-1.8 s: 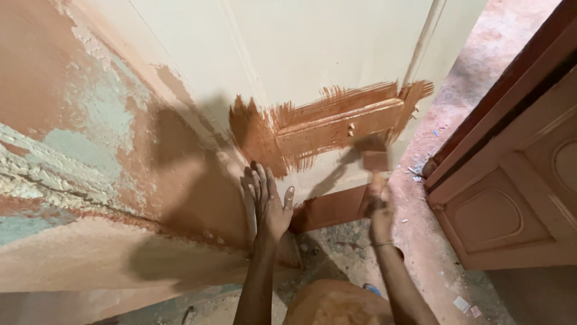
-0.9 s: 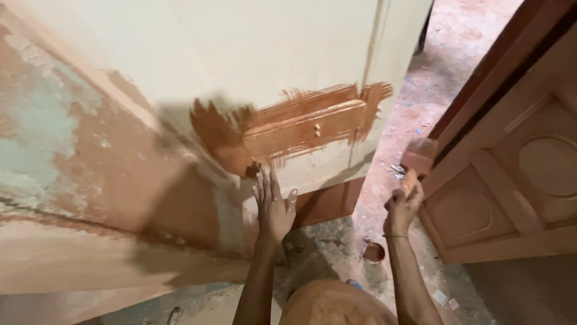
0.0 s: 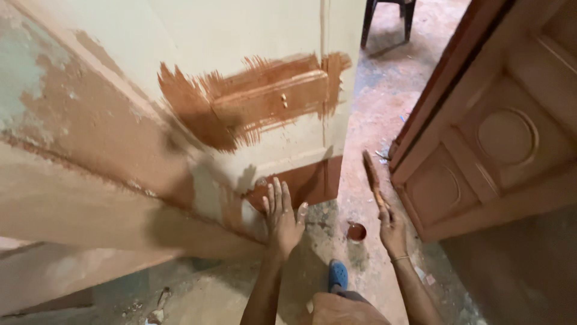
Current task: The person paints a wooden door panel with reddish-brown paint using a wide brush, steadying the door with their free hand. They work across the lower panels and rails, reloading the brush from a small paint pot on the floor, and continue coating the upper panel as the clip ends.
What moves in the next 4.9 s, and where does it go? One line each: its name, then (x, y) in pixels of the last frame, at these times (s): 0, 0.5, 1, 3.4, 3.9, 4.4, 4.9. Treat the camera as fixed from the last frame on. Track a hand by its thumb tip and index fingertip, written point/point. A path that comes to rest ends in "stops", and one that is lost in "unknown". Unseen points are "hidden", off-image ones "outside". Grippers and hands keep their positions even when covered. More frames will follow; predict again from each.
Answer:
wide paintbrush with wooden handle: (374, 182) (405, 257) (384, 254) hidden hidden (353, 240) (354, 241)
left hand: (306, 201)/(282, 178) (334, 268)/(314, 238) (356, 262)/(338, 238) unknown
right hand: (379, 196)/(378, 183) (409, 279)/(414, 264) (384, 266)/(385, 248) unknown

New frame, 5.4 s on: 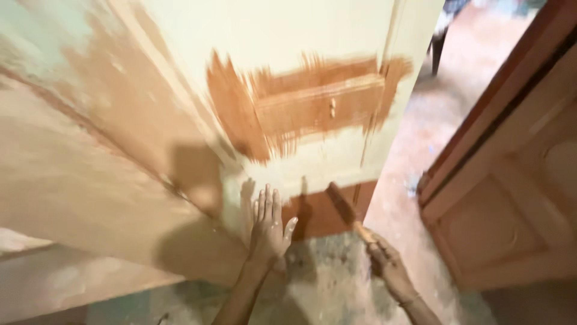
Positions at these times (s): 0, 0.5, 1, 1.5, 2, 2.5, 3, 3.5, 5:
wide paintbrush with wooden handle: (353, 221) (287, 172) (279, 86) (344, 45) (406, 58) (262, 105) (361, 84) (332, 98) (271, 87)
left hand: (295, 216)/(275, 187) (287, 189)/(255, 164) (255, 101)/(214, 61) (239, 66)/(204, 26) (232, 69)/(207, 31) (225, 74)/(207, 34) (224, 86)/(207, 41) (225, 87)/(207, 38) (244, 117)/(211, 79)
right hand: (370, 241)/(362, 227) (305, 175)/(294, 167) (315, 105)/(302, 93) (375, 73)/(364, 60) (404, 92)/(408, 79) (274, 137)/(274, 115) (372, 120)/(371, 103) (333, 132)/(339, 115) (278, 118)/(271, 88)

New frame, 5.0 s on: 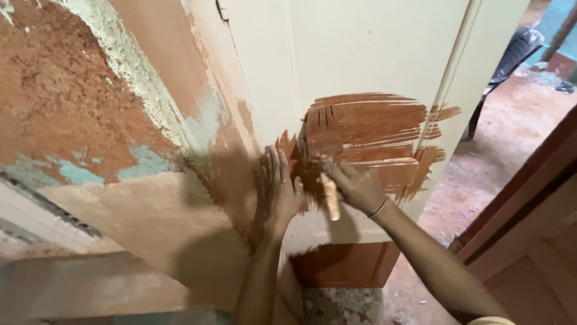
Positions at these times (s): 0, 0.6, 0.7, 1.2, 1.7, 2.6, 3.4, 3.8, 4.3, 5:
wide paintbrush with wooden handle: (325, 161) (321, 175) (307, 173) (287, 99) (307, 233) (290, 127) (331, 82) (316, 173) (313, 230) (349, 88)
left hand: (299, 181)/(278, 149) (291, 186)/(271, 157) (292, 187)/(269, 157) (285, 183)/(260, 157) (278, 198)/(258, 165) (279, 192)/(259, 162) (283, 194)/(264, 161) (285, 185)/(267, 153) (281, 196)/(263, 163) (291, 171)/(271, 138)
right hand: (327, 186)/(325, 162) (324, 192)/(318, 176) (311, 183)/(303, 176) (293, 122)/(285, 113) (325, 240)/(306, 237) (295, 144)/(286, 133) (326, 87)/(329, 82) (340, 198)/(317, 190) (320, 247)/(308, 234) (349, 106)/(338, 95)

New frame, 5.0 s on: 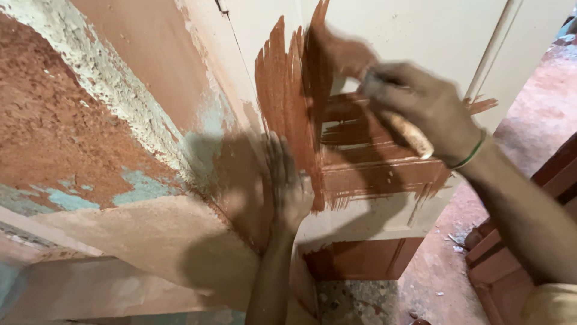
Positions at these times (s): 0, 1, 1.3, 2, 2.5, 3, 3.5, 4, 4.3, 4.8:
wide paintbrush with wooden handle: (370, 79) (391, 46) (369, 50) (331, 95) (376, 79) (385, 155) (454, 5) (404, 191) (454, 36) (419, 104)
left hand: (303, 172)/(280, 138) (306, 161)/(288, 126) (311, 160)/(296, 123) (305, 157)/(287, 123) (315, 155)/(298, 116) (339, 157)/(319, 118) (344, 130)/(322, 93) (353, 133)/(332, 95) (357, 129)/(338, 89) (359, 137)/(341, 98)
right hand: (371, 101)/(357, 88) (392, 65)/(387, 61) (387, 81)/(391, 62) (336, 103)/(330, 98) (390, 103)/(373, 99) (401, 169)/(389, 167) (446, 36)/(448, 7) (415, 199)/(398, 190) (461, 52)/(452, 44) (429, 149)/(418, 128)

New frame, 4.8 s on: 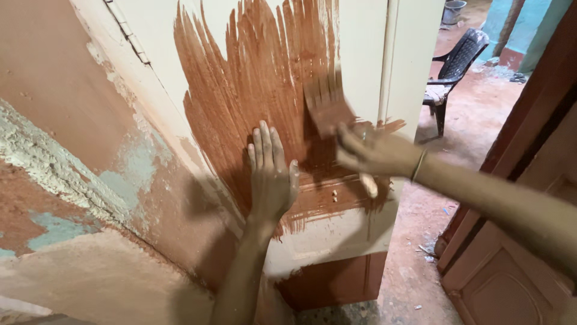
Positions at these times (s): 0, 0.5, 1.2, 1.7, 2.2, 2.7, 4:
wide paintbrush with wooden handle: (341, 131) (342, 145) (368, 179) (390, 91) (378, 144) (410, 92) (418, 159)
left hand: (293, 163)/(271, 130) (293, 169)/(271, 137) (316, 162)/(296, 127) (333, 155)/(315, 119) (337, 157)/(318, 120) (342, 160)/(323, 125) (369, 160)/(352, 125)
right hand: (356, 169)/(342, 152) (358, 148)/(343, 149) (386, 197)/(366, 196) (396, 102)/(382, 93) (385, 174)/(377, 161) (414, 113)/(403, 104) (424, 166)/(421, 165)

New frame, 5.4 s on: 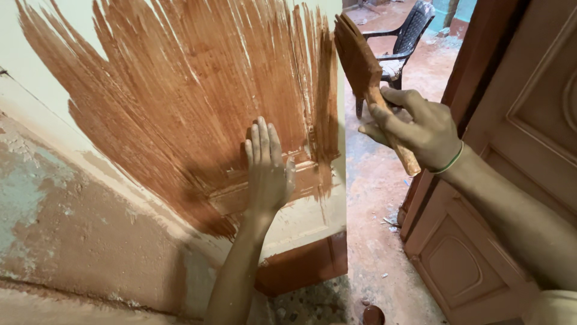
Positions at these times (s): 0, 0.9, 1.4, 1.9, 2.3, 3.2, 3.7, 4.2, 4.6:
wide paintbrush with wooden handle: (373, 90) (372, 89) (354, 192) (332, 140) (328, 143) (329, 181) (328, 208) (353, 189) (245, 226)
left hand: (290, 160)/(268, 126) (293, 165)/(273, 133) (294, 174)/(274, 142) (283, 179)/(262, 148) (285, 181)/(265, 151) (281, 194)/(261, 167) (274, 202)/(253, 174) (251, 211)/(230, 185) (212, 222)/(184, 196)
right hand: (366, 130)/(373, 112) (359, 129)/(375, 111) (348, 210)/(355, 202) (330, 166)/(336, 155) (330, 175)/(335, 165) (331, 210)/(329, 200) (328, 216)/(332, 208) (341, 198)/(344, 192) (253, 233)/(250, 225)

